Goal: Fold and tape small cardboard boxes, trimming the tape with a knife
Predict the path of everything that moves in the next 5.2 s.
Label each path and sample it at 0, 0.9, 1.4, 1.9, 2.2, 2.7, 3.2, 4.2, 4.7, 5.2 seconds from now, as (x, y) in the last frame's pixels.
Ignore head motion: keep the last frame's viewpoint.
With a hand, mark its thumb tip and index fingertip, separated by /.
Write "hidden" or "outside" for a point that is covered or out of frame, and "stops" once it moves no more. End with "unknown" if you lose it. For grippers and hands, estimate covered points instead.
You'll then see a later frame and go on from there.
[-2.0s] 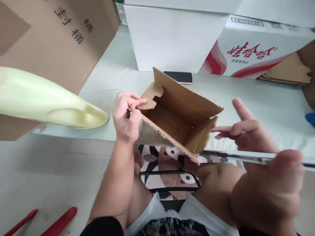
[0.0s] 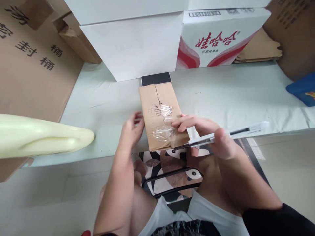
white utility knife: (226, 136) (217, 133) (217, 134) (210, 128) (223, 135) (216, 151) (211, 158) (218, 170) (244, 155) (255, 139)
small brown cardboard box: (162, 116) (164, 115) (164, 114) (164, 114) (164, 115) (163, 114) (163, 113) (163, 114) (167, 113) (149, 103)
right hand: (228, 133)/(180, 134) (179, 127)/(181, 129) (177, 129)/(181, 130) (179, 128)/(183, 133) (184, 126)/(186, 128) (180, 131)/(177, 131) (180, 132)/(176, 134) (183, 139)/(178, 144) (211, 133)/(198, 134) (218, 111)/(215, 107)

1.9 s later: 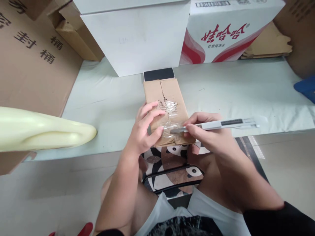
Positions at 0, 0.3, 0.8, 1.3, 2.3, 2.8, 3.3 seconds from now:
white utility knife: (217, 125) (231, 132) (223, 148) (217, 155) (225, 167) (258, 152) (267, 136)
small brown cardboard box: (167, 110) (168, 111) (167, 109) (166, 109) (167, 109) (171, 108) (153, 98)
left hand: (163, 127)/(165, 115) (164, 126)/(165, 114) (168, 125)/(167, 113) (167, 126)/(167, 114) (168, 125)/(166, 115) (179, 137)/(173, 114) (113, 104)/(125, 103)
right hand: (184, 124)/(188, 129) (189, 122)/(191, 124) (185, 127)/(181, 127) (185, 128)/(180, 130) (188, 135)/(183, 141) (221, 128)/(205, 130) (228, 106)/(224, 102)

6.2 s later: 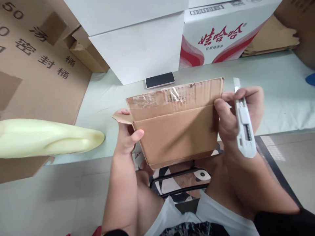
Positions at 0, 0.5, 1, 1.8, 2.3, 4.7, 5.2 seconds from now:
white utility knife: (244, 121) (218, 124) (231, 122) (184, 161) (198, 176) (314, 47) (156, 71)
small brown cardboard box: (175, 125) (149, 110) (159, 114) (168, 110) (151, 116) (274, 42) (274, 42)
left hand: (141, 131)/(127, 115) (105, 113)/(119, 110) (113, 112)/(124, 108) (125, 111)/(138, 111) (108, 115)/(125, 114) (138, 120)/(140, 120) (89, 132)/(88, 147)
right hand: (219, 99)/(235, 100) (189, 121)/(206, 106) (204, 104)/(216, 99) (172, 143)/(178, 142) (171, 162)/(179, 155) (266, 68)/(283, 72) (136, 82)/(144, 86)

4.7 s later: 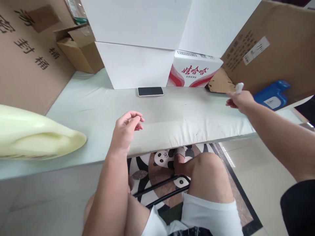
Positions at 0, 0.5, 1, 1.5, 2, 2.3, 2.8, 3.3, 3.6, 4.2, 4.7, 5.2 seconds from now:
white utility knife: (238, 88) (156, 83) (76, 49) (103, 67) (210, 133) (210, 130) (207, 126) (194, 121) (216, 121) (211, 130) (204, 139) (200, 145)
small brown cardboard box: (83, 54) (83, 54) (77, 54) (79, 71) (155, 123) (165, 120) (164, 123) (153, 108) (165, 104) (166, 111) (163, 112) (162, 113)
left hand: (142, 118)/(141, 118) (93, 124)/(84, 141) (104, 125)/(91, 139) (90, 118)/(84, 135) (123, 117)/(127, 112) (137, 117)/(138, 123) (144, 115)/(144, 111) (115, 110)/(118, 110) (149, 118)/(154, 130) (171, 130)/(173, 124) (165, 131)/(168, 127) (166, 131)/(167, 128)
right hand: (220, 95)/(228, 98) (137, 89)/(142, 93) (61, 54)/(75, 51) (70, 66)/(85, 65) (203, 127)/(178, 121) (203, 129)/(178, 128) (210, 119)/(192, 122) (198, 110)/(178, 117) (219, 120)/(190, 115) (188, 123)/(185, 123) (177, 131)/(179, 127) (176, 133)/(180, 130)

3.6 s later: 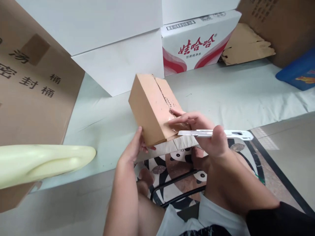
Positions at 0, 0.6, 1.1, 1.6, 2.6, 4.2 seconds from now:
white utility knife: (217, 134) (214, 141) (205, 153) (201, 162) (205, 169) (219, 142)
small brown cardboard box: (155, 108) (156, 117) (153, 118) (153, 119) (153, 119) (158, 119)
left hand: (143, 125)/(155, 134) (165, 140)/(167, 131) (158, 142)/(161, 136) (159, 142)/(161, 137) (159, 143)/(162, 138) (167, 145)/(161, 134)
right hand: (220, 133)/(180, 125) (181, 134)/(181, 131) (172, 141)/(174, 135) (172, 143)/(174, 140) (177, 144)/(174, 143) (198, 135)/(209, 134)

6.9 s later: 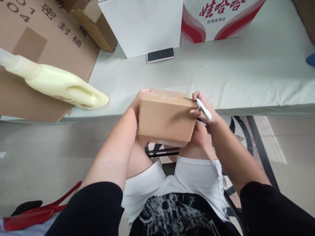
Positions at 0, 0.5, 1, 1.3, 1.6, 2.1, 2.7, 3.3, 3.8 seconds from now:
white utility knife: (203, 109) (204, 102) (212, 104) (221, 107) (238, 110) (258, 131) (230, 152) (218, 117) (215, 167)
small brown cardboard box: (166, 118) (168, 117) (171, 121) (175, 124) (175, 141) (181, 150) (163, 144) (170, 146) (161, 142)
right hand: (188, 113)/(194, 100) (188, 104)/(196, 95) (193, 99)/(204, 95) (198, 102)/(209, 96) (203, 109)/(216, 100) (221, 118)/(236, 113) (205, 140)/(216, 130) (195, 132)/(199, 120) (202, 140)/(212, 144)

